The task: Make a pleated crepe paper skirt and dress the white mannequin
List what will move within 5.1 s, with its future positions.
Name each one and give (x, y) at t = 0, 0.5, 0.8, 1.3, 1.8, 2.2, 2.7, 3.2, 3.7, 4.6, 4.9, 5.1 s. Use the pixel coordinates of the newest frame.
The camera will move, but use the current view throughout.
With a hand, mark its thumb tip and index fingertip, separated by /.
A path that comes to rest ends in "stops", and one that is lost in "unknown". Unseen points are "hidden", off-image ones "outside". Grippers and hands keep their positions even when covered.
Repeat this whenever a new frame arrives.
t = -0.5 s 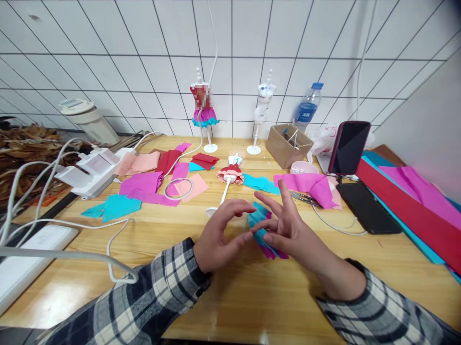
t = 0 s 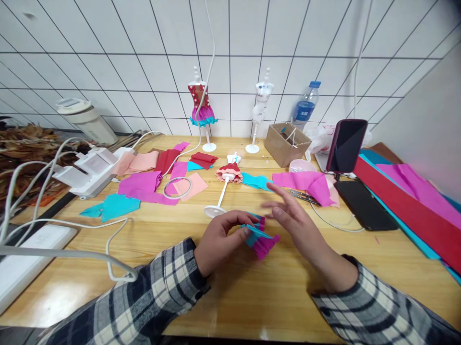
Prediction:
teal and magenta pleated paper skirt: (259, 238) (255, 234) (255, 237) (255, 237) (254, 237) (252, 239) (253, 239) (250, 237) (266, 235) (270, 246) (302, 199) (315, 187)
left hand: (257, 229)/(254, 231) (257, 223)/(253, 222) (258, 226)/(254, 225) (257, 224)/(256, 225) (254, 224)/(253, 224) (253, 225)/(255, 225) (253, 225)/(256, 225) (250, 223)/(253, 226) (259, 234)/(267, 233) (241, 219)/(250, 206) (237, 186)/(222, 194) (245, 179)/(233, 191)
right hand: (271, 210)/(267, 187) (261, 223)/(260, 212) (260, 225)/(272, 193) (265, 224)/(263, 203) (264, 227)/(255, 211) (259, 225)/(254, 224) (259, 224)/(252, 221) (259, 229)/(249, 224) (269, 210)/(257, 214) (271, 247)/(270, 237) (291, 174)/(289, 178) (298, 146)/(299, 154)

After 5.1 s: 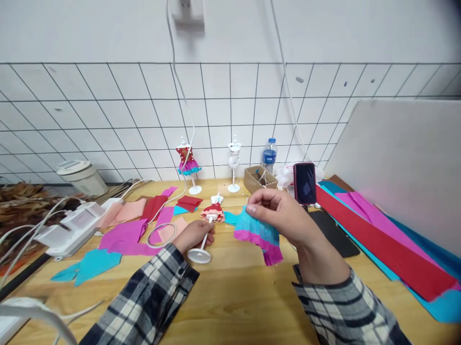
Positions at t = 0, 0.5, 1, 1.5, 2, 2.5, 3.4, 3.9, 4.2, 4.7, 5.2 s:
teal and magenta pleated paper skirt: (258, 233) (251, 231) (248, 223) (249, 223) (256, 230) (255, 216) (249, 239) (241, 247) (240, 253) (237, 269) (230, 276)
white mannequin with red and peach skirt: (212, 215) (231, 206) (234, 216) (234, 217) (237, 219) (237, 218) (236, 233) (230, 245) (229, 246) (230, 255) (221, 262)
left hand: (226, 221)/(216, 233) (232, 237)/(227, 256) (234, 243)/(228, 262) (232, 242)/(228, 260) (232, 243)/(227, 261) (232, 243)/(227, 262) (218, 239)/(209, 226) (213, 244)/(229, 240) (214, 241)/(224, 240) (222, 239)/(224, 216) (220, 237)/(219, 209)
right hand: (243, 205)/(250, 207) (250, 203)/(252, 208) (251, 198)/(252, 201) (257, 202)/(257, 209) (255, 201)/(254, 206) (256, 196)/(269, 184) (246, 206)/(262, 167) (240, 210)/(252, 172) (239, 210)/(250, 173) (225, 228)/(231, 195) (214, 235)/(221, 200)

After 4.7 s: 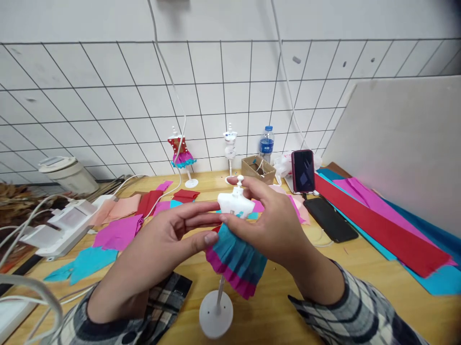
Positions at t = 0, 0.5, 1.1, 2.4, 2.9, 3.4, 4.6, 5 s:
teal and magenta pleated paper skirt: (238, 259) (230, 266) (205, 242) (227, 244) (236, 240) (226, 258) (223, 248) (227, 246)
white mannequin with red and peach skirt: (229, 244) (220, 252) (200, 235) (222, 237) (224, 246) (222, 255) (217, 248) (222, 249)
left hand: (220, 229)/(222, 205) (218, 227)/(215, 199) (204, 207)/(197, 186) (226, 233)/(217, 201) (225, 228)/(221, 201) (233, 239)/(233, 214) (221, 224)/(213, 200) (223, 221)/(215, 199)
right hand: (223, 217)/(228, 182) (211, 224)/(218, 189) (212, 236)/(223, 228) (229, 226)/(239, 213) (236, 220)/(235, 200) (227, 234)/(231, 217) (227, 232)/(229, 230) (231, 224)/(235, 225)

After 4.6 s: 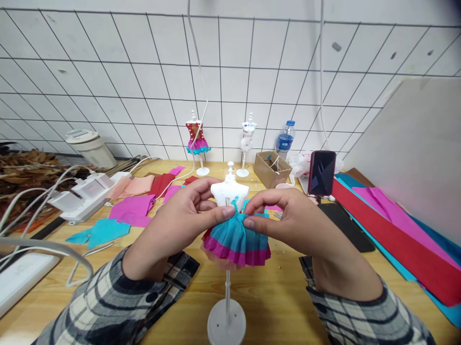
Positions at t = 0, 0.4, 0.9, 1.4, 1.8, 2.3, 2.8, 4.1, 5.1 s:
teal and magenta pleated paper skirt: (237, 238) (241, 236) (240, 231) (243, 236) (242, 240) (238, 241) (242, 244) (246, 252) (239, 250)
white mannequin with red and peach skirt: (230, 237) (235, 238) (233, 227) (237, 236) (236, 240) (233, 238) (236, 245) (243, 249) (238, 248)
left hand: (238, 213)/(229, 188) (240, 210)/(231, 187) (240, 210)/(221, 183) (246, 223)/(234, 193) (244, 225)/(231, 191) (244, 223)/(235, 192) (247, 224)/(233, 193) (242, 234)/(234, 199) (240, 236)/(240, 196)
right hand: (243, 222)/(244, 220) (247, 215)/(251, 216) (244, 215)/(247, 213) (246, 216)/(249, 213) (248, 221)/(253, 212) (247, 227)/(252, 219) (248, 221)/(243, 201) (241, 233)/(248, 204) (242, 238)/(253, 218)

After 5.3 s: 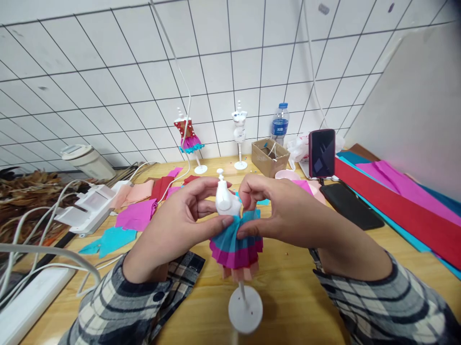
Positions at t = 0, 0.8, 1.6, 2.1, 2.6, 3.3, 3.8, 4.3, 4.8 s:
teal and magenta pleated paper skirt: (236, 243) (242, 251) (228, 237) (239, 242) (238, 237) (240, 243) (242, 239) (242, 242) (244, 249)
white mannequin with red and peach skirt: (233, 241) (238, 248) (221, 233) (227, 234) (232, 234) (235, 237) (237, 236) (238, 240) (240, 248)
left hand: (233, 224)/(228, 186) (243, 236)/(238, 195) (226, 214)/(216, 178) (231, 222)/(223, 180) (239, 219)/(226, 179) (241, 221)/(231, 185) (241, 217)/(231, 183) (239, 229)/(232, 184) (240, 230)/(242, 190)
right hand: (237, 231)/(247, 211) (242, 226)/(244, 203) (243, 230)/(240, 207) (234, 228)/(240, 218) (236, 214)/(243, 217) (244, 224)/(251, 207) (243, 219)/(247, 196) (240, 222)/(249, 200) (238, 228)/(247, 199)

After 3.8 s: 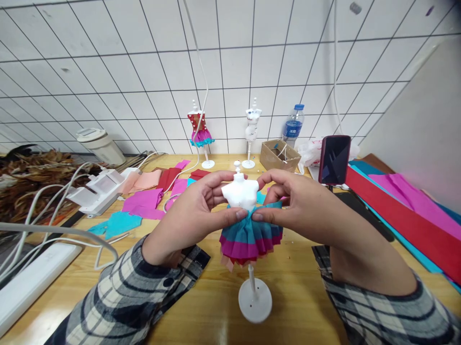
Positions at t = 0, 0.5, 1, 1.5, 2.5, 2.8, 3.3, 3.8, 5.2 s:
teal and magenta pleated paper skirt: (250, 236) (250, 239) (251, 246) (250, 251) (253, 245) (251, 249) (251, 250) (251, 259) (233, 247)
white mannequin with red and peach skirt: (246, 233) (245, 236) (248, 244) (248, 249) (249, 240) (248, 244) (248, 246) (248, 255) (233, 242)
left hand: (252, 214)/(243, 179) (249, 225)/(244, 180) (249, 227)/(254, 188) (250, 238)/(255, 197) (244, 228)/(248, 186) (248, 235)/(248, 179) (250, 236)/(251, 186) (252, 249)/(263, 205) unknown
right hand: (252, 217)/(258, 194) (249, 219)/(260, 198) (247, 224)/(258, 197) (243, 235)/(258, 199) (249, 229)/(253, 195) (245, 229)/(254, 199) (253, 233)/(257, 205) (248, 237)/(248, 204) (236, 219)/(253, 207)

